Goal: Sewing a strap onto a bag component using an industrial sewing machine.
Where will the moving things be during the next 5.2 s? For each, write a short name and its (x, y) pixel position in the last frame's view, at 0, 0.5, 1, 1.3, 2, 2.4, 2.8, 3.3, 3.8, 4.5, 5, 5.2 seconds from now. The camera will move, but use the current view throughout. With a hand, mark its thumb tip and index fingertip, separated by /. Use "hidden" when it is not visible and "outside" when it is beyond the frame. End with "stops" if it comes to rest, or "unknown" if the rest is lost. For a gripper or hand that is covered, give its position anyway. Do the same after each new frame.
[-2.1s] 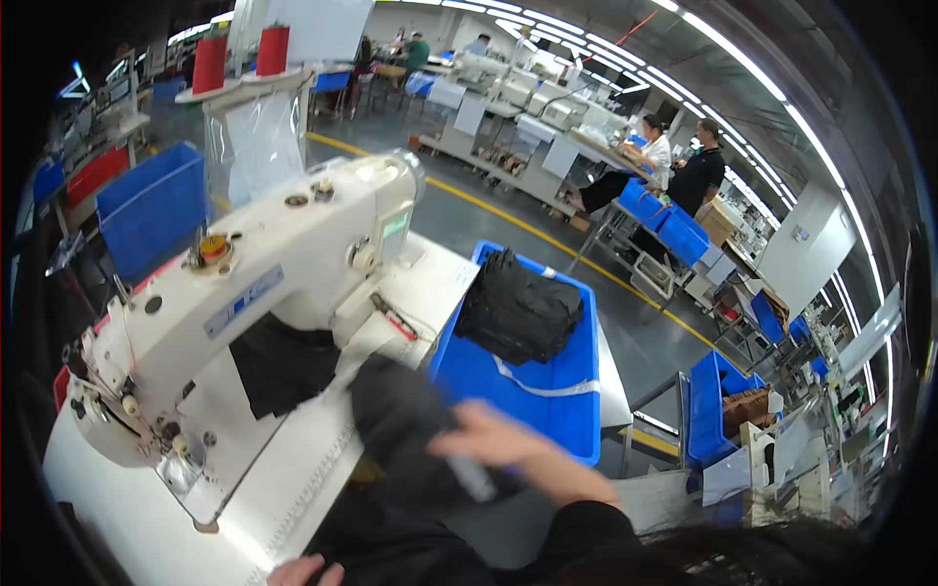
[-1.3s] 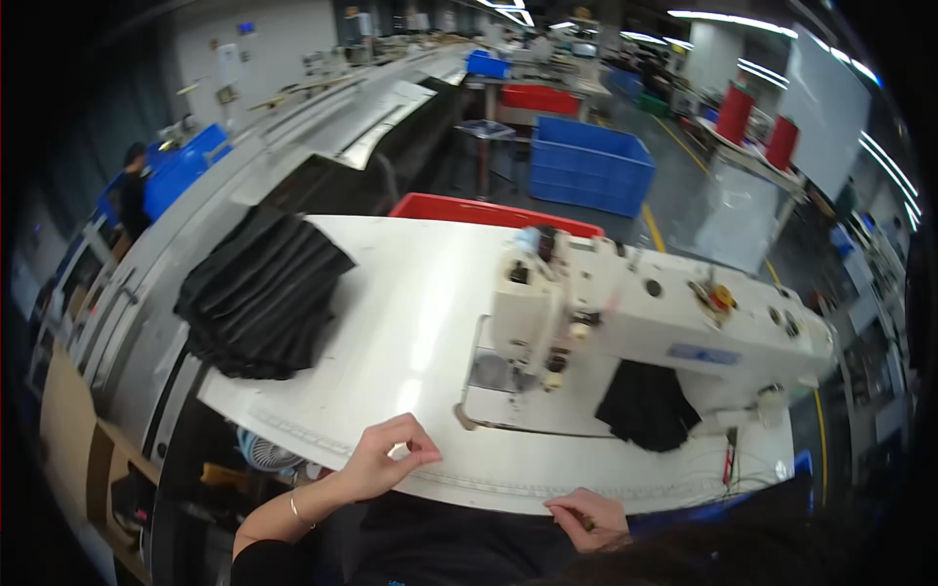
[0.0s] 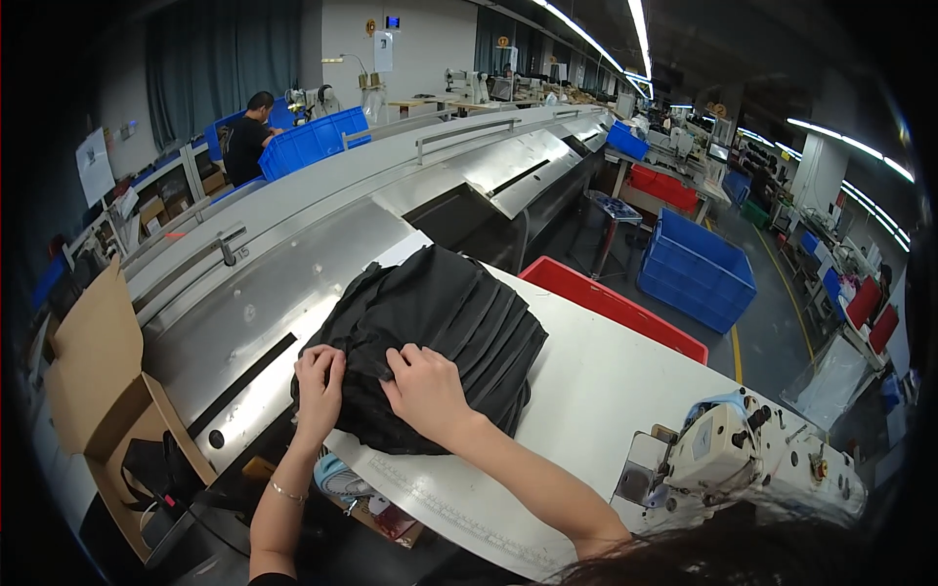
black fabric pouch with white label: (366, 330) (420, 304) (622, 379) (587, 511) (539, 503) (583, 522) (580, 519) (597, 498) (610, 490) stops
left hand: (341, 358)/(342, 358) (416, 374)/(414, 356) (365, 323)/(373, 318) (570, 535)/(570, 519) (607, 469)/(621, 463) (632, 469)/(635, 455) (649, 459)/(652, 449) (649, 434)/(647, 426) (652, 542)/(646, 546) (726, 482)/(730, 471) (728, 502)/(728, 497) (699, 579)/(689, 581)
right hand: (382, 375)/(395, 360) (469, 301)/(450, 301) (612, 424)/(610, 409) outside/(533, 565) (563, 535)/(563, 508) (598, 580)/(594, 550) (599, 555)/(598, 529) (617, 560)/(624, 536) (744, 479)/(751, 469) (741, 475)/(750, 463) outside/(743, 583) outside

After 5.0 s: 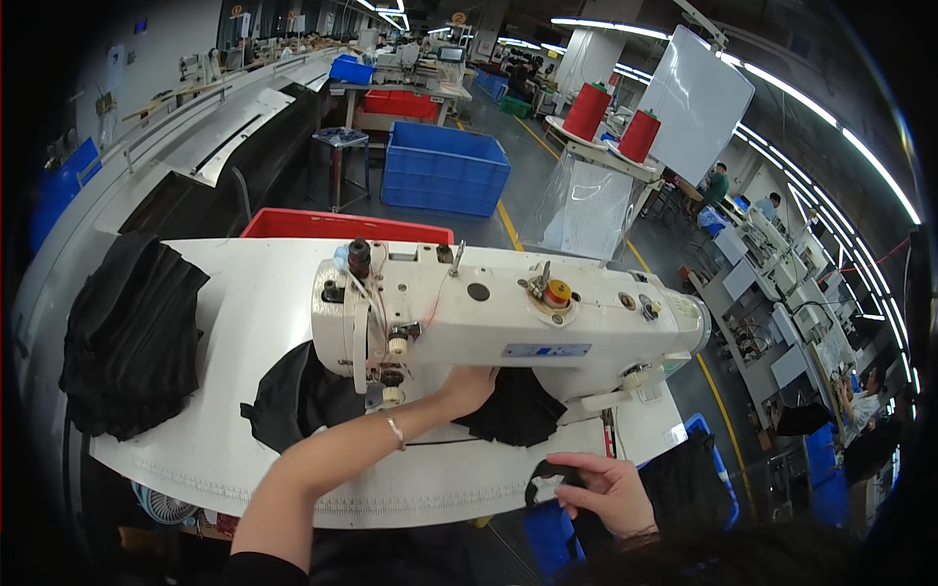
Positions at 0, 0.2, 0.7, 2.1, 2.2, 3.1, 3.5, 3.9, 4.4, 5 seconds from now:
black fabric pouch with white label: (303, 398) (303, 398) (303, 398) (316, 402) (315, 394) (288, 368) (276, 370) (272, 373) (278, 372) (282, 370)
black zipper strap: (557, 491) (483, 510) (370, 512) (410, 510) (397, 503) (386, 484) stops
left hand: (502, 370)/(504, 364) (472, 474)/(480, 475) (374, 516)/(371, 490) (359, 480)/(367, 445) (340, 476)/(348, 439) (341, 427)/(348, 406) (360, 431)/(366, 406) (338, 437)/(351, 414) (335, 446)/(361, 415) (338, 440)/(365, 414)
right hand: (564, 490)/(555, 461) (498, 526)/(493, 499) (390, 519)/(386, 495) (411, 519)/(398, 506) (403, 515)/(390, 499) (407, 442)/(396, 423) (407, 452)/(405, 441) (386, 466)/(376, 445) (387, 456)/(375, 438) (404, 454)/(383, 431)

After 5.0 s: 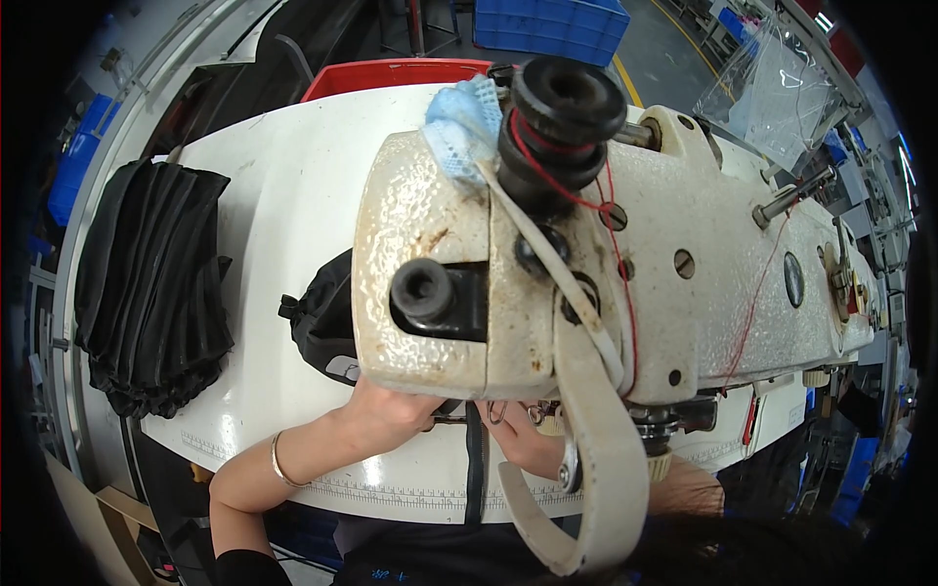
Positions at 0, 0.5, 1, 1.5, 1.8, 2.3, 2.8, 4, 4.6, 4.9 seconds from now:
black fabric pouch with white label: (325, 319) (326, 324) (340, 318) (336, 305) (336, 310) (367, 338) (337, 341) (336, 320) (398, 417) (388, 418)
black zipper strap: (476, 461) (476, 462) (471, 457) (471, 454) (473, 450) (472, 447) (473, 451) (475, 449) (483, 462) (476, 442)
left hand: (418, 407)/(459, 376) (432, 409)/(460, 383) (431, 405)/(454, 377) (437, 381)/(457, 360) (429, 404)/(453, 371) (425, 433)/(426, 412) (433, 409)/(455, 387) (433, 400)/(457, 384) (434, 530)/(438, 520) (380, 494)/(401, 482)
right hand: (510, 414)/(483, 386) (519, 414)/(485, 391) (511, 407)/(486, 384) (503, 406)/(475, 376) (505, 415)/(484, 378) (516, 426)/(487, 405) (504, 424)/(493, 414) (511, 404)/(482, 383) (477, 555)/(463, 513) (475, 528)/(482, 509)

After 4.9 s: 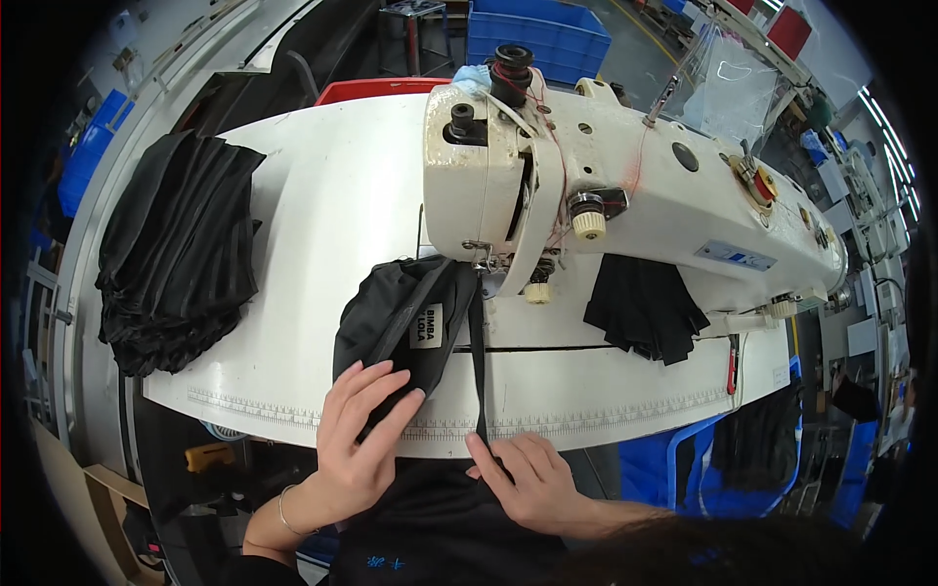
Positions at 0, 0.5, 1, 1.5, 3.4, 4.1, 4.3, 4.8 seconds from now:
black fabric pouch with white label: (403, 334) (406, 289) (411, 349) (410, 339) (373, 238) stops
black zipper strap: (478, 374) (479, 370) (476, 385) (476, 387) (475, 367) (481, 378) (480, 376) (501, 375)
left hand: (389, 416)/(412, 391) (405, 380)/(420, 356) (441, 460)/(459, 438) (402, 446)/(443, 418) (446, 346)/(467, 323) (425, 355)/(455, 331) (427, 352)/(457, 330) (437, 348)/(467, 324)
right hand: (478, 466)/(485, 437) (499, 469)/(485, 448) (495, 478)/(484, 456) (497, 485)/(488, 459) (517, 342)/(492, 330) (498, 384)/(485, 362) (494, 381)/(484, 362) (506, 373)/(497, 344)

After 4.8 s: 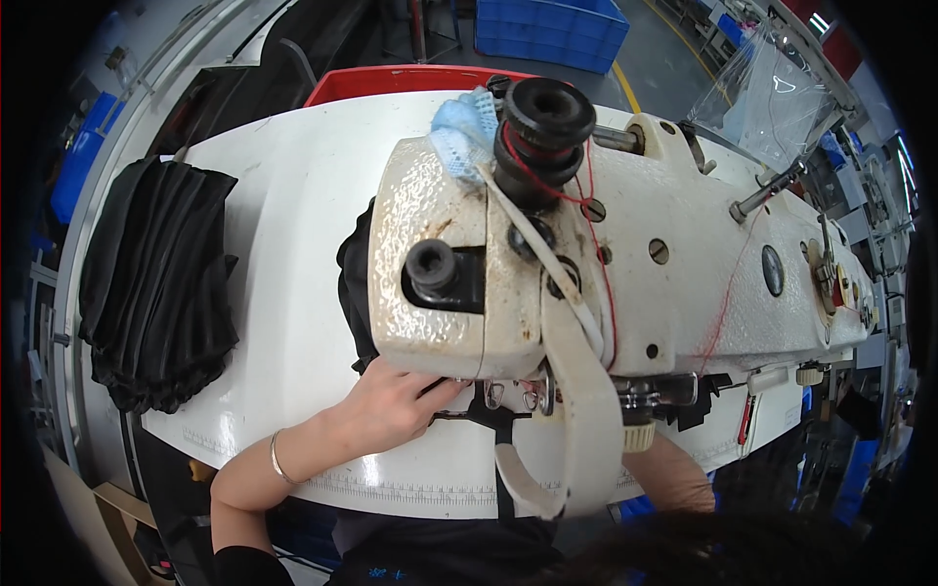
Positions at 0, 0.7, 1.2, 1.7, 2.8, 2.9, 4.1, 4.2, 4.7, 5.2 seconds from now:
black fabric pouch with white label: (356, 286) (356, 246) (376, 374) (340, 363) (302, 409) (302, 406) (330, 319) (331, 328) (304, 366) (325, 341)
black zipper strap: (500, 432) (513, 462) (427, 512) (423, 489) (455, 442) (452, 442) (475, 428) (474, 420) (463, 479) (463, 479)
left hand: (431, 405)/(462, 383) (437, 356)/(449, 341) (400, 451)/(414, 439) (380, 433)/(385, 412) (426, 385)/(420, 364) (428, 387)/(427, 370) (409, 369)/(422, 311) (364, 444)/(358, 390) (239, 365)/(261, 378) (224, 306)/(245, 302)
right hand: (505, 428)/(496, 401) (501, 363)/(498, 336) (451, 517)/(437, 503) (434, 483)/(444, 490) (463, 433)/(445, 421) (466, 446)/(446, 426) (494, 462)/(469, 438) (487, 524)/(457, 500) (395, 391)/(388, 358) (405, 385)/(408, 375)

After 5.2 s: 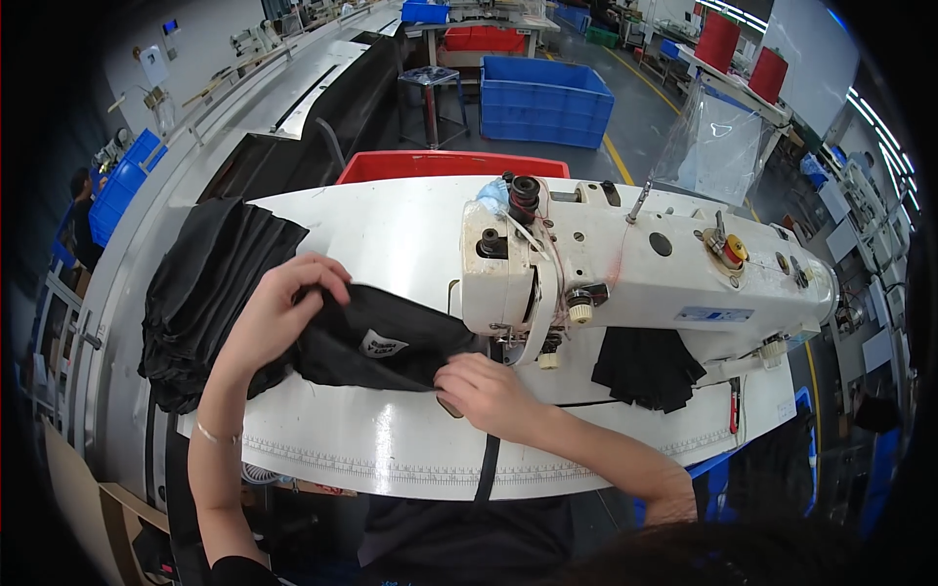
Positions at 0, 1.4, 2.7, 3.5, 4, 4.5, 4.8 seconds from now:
black fabric pouch with white label: (388, 341) (368, 332) (349, 337) (365, 348) (375, 354) (373, 332) (385, 320)
black zipper strap: (490, 461) (489, 438) (484, 455) (487, 445) (491, 435) stops
left hand: (316, 306)/(336, 303) (443, 392)/(456, 373) (456, 408)/(471, 380) (461, 402)/(474, 385) (466, 411)/(483, 388) (462, 386)/(477, 371) (467, 390)/(479, 372)
right hand: (443, 386)/(446, 376) (504, 420)/(485, 398) (503, 415)/(509, 403) (505, 431)/(492, 414) (509, 420)/(490, 402) (502, 403)/(490, 387) (526, 407)/(500, 387)

